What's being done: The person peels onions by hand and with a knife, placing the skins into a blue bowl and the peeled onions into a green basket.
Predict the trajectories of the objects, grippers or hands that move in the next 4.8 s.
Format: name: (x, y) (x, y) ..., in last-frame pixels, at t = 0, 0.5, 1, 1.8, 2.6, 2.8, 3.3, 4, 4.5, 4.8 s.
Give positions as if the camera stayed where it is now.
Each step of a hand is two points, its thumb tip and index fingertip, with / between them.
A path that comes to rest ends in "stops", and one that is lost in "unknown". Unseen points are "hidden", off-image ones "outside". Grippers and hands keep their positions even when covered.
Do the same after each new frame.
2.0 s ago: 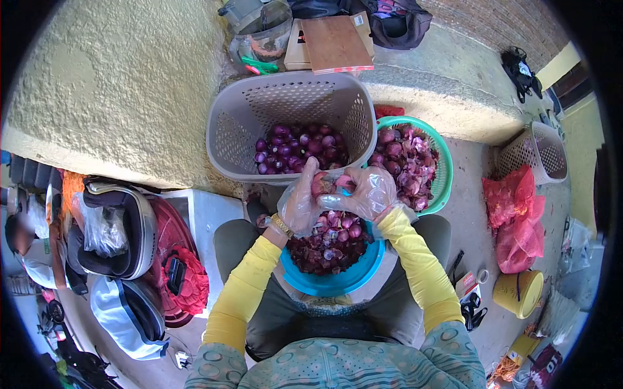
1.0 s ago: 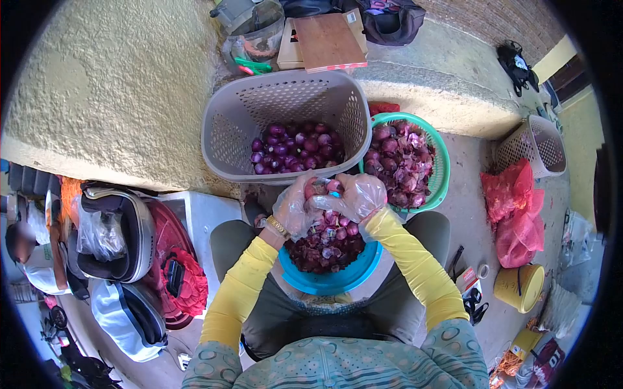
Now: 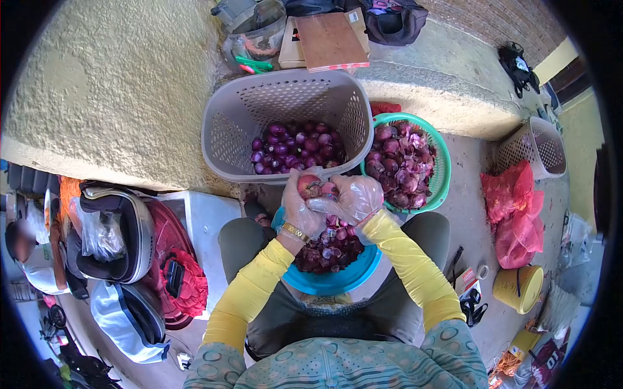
left hand: (294, 167)/(312, 170) (298, 157)/(317, 167) (299, 168)/(308, 175) (286, 162)/(302, 174) (299, 163)/(305, 169) (289, 163)/(297, 170) (307, 168)/(316, 176) (293, 157)/(307, 169) (282, 164)/(297, 173) (273, 167)/(295, 174)
right hand: (310, 207)/(334, 191) (318, 199)/(329, 181) (307, 210)/(330, 193) (306, 207)/(324, 191) (307, 203)/(328, 191) (302, 201)/(321, 196) (318, 216)/(335, 193) (314, 198)/(332, 191) (302, 203)/(320, 196) (302, 197)/(311, 200)

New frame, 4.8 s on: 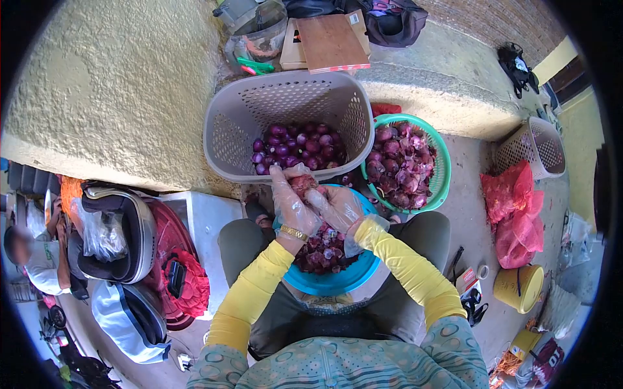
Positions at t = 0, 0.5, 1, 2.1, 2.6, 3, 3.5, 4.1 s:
red onion: (303, 186) (307, 189) (301, 185) (301, 187) (293, 180) (302, 180) (309, 175) (305, 168)
pink utility knife: (321, 192) (325, 190) (321, 193) (319, 196) (346, 216) (354, 171) (341, 162) (344, 162)
left hand: (275, 167)/(297, 174) (288, 165)/(306, 172) (277, 166)/(297, 171) (272, 166)/(298, 173) (279, 162)/(293, 158) (298, 165)/(303, 158) (295, 156)/(316, 156) (286, 153)/(303, 153)
right hand: (304, 196)/(313, 200) (306, 209)/(327, 189) (303, 201)/(321, 199) (305, 201)/(313, 207) (336, 230)/(349, 216) (338, 177)/(345, 177) (343, 166)/(338, 165) (339, 167)/(339, 164)

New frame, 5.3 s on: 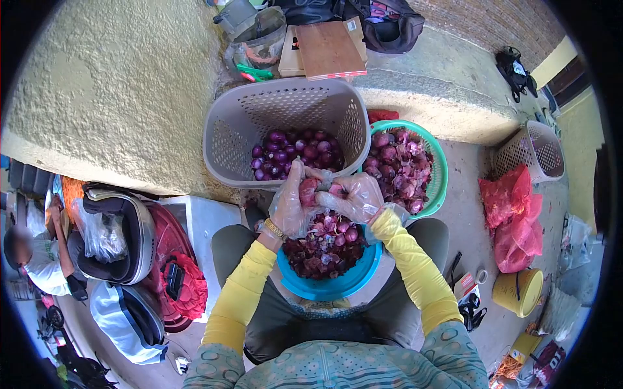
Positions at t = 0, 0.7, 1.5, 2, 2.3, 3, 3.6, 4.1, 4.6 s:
red onion: (309, 191) (309, 186) (309, 179) (304, 178) (307, 181) (308, 185) (310, 182) (306, 178) (312, 182)
pink utility knife: (336, 190) (337, 186) (331, 200) (329, 206) (337, 181) (335, 183) (338, 181) (330, 200) (338, 181)
left hand: (293, 161)/(321, 179) (289, 158)/(313, 172) (299, 166)/(314, 163) (292, 161)/(306, 156) (295, 161)/(312, 159) (298, 165)/(311, 162) (306, 168)/(314, 160) (294, 161)/(311, 158) (313, 172)/(316, 161)
right hand: (320, 201)/(332, 193) (316, 205)/(333, 192) (313, 211)/(333, 203) (318, 225)/(335, 208) (316, 196)/(333, 186) (316, 192)/(333, 188) (324, 183)/(336, 193) (315, 212)/(334, 203) (319, 189)/(337, 187)

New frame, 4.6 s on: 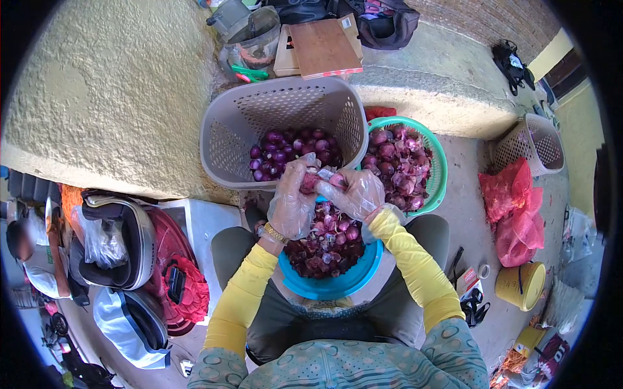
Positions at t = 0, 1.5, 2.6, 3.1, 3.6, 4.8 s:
red onion: (310, 182) (298, 175) (309, 183) (312, 181) (306, 177) (314, 183)
pink utility knife: (336, 180) (325, 208) (335, 184) (336, 188) (328, 211) (334, 185)
left hand: (311, 172)/(314, 161) (278, 156)/(302, 154) (291, 163)/(317, 167) (299, 164)/(320, 164) (289, 161)/(304, 154) (297, 164)/(317, 165)
right hand: (317, 189)/(335, 186) (314, 236)/(329, 215) (319, 200)/(335, 189) (320, 196)/(335, 190) (317, 228)/(333, 214) (319, 200)/(337, 187)

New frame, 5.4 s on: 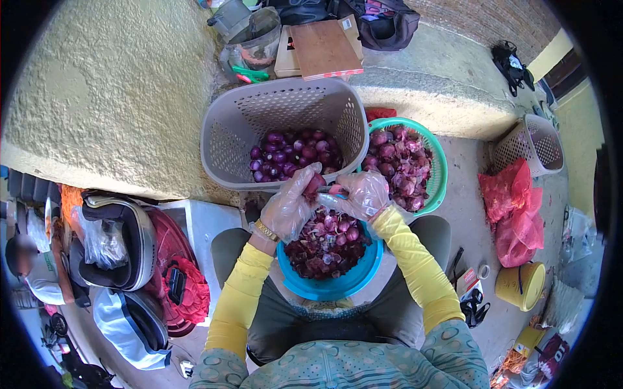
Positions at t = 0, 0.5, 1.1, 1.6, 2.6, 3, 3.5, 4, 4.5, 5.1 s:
pink utility knife: (336, 190) (328, 214) (338, 185) (337, 185) (334, 196) (335, 199) (334, 190) (327, 216) (328, 217) (338, 186)
left hand: (306, 170)/(319, 168) (294, 161)/(316, 164) (292, 158)/(329, 174) (295, 160)/(329, 174) (295, 161)/(325, 174) (290, 158)/(320, 166) (297, 160)/(328, 169) (287, 157)/(312, 163) (289, 158)/(315, 164) (305, 164)/(331, 174)
right hand: (322, 202)/(339, 191) (320, 230)/(335, 212) (319, 205)/(339, 189) (321, 203)/(326, 178) (319, 205)/(330, 197) (321, 215)/(340, 202) (318, 204)/(335, 192) (318, 232)/(334, 215) (319, 241)/(333, 218) (320, 206)/(338, 190)

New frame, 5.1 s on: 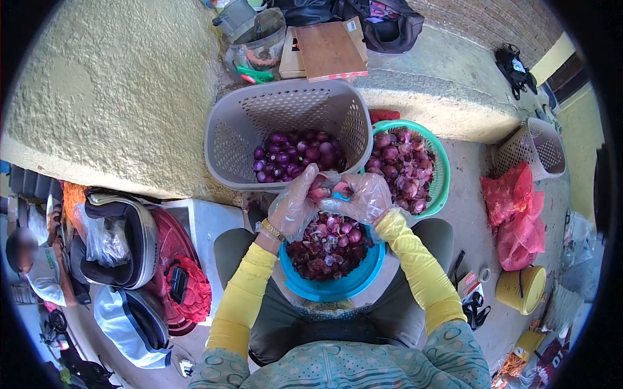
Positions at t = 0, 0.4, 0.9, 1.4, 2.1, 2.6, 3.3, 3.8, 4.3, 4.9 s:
red onion: (317, 188) (317, 189) (316, 192) (311, 183) (299, 175) (289, 168) (293, 120) (290, 122) (293, 125) (303, 121)
pink utility knife: (342, 188) (340, 192) (336, 209) (338, 223) (346, 202) (354, 183) (340, 132) (335, 125) (332, 122) (342, 132)
left hand: (310, 165)/(335, 175) (309, 167)/(333, 175) (309, 168)/(327, 176) (301, 165)/(317, 164) (281, 159)/(304, 155) (276, 161)/(286, 146) (279, 114)/(285, 102) (270, 117)/(289, 110) (268, 115)/(289, 110) (289, 114)/(298, 104)
right hand: (324, 207)/(342, 191) (325, 201)/(341, 196) (324, 220)/(339, 211) (327, 242)/(347, 232) (338, 236)/(341, 225) (350, 188)/(344, 181) (357, 126)/(333, 116) (345, 124)/(328, 124) (339, 129)/(323, 134) (339, 128)/(328, 121)

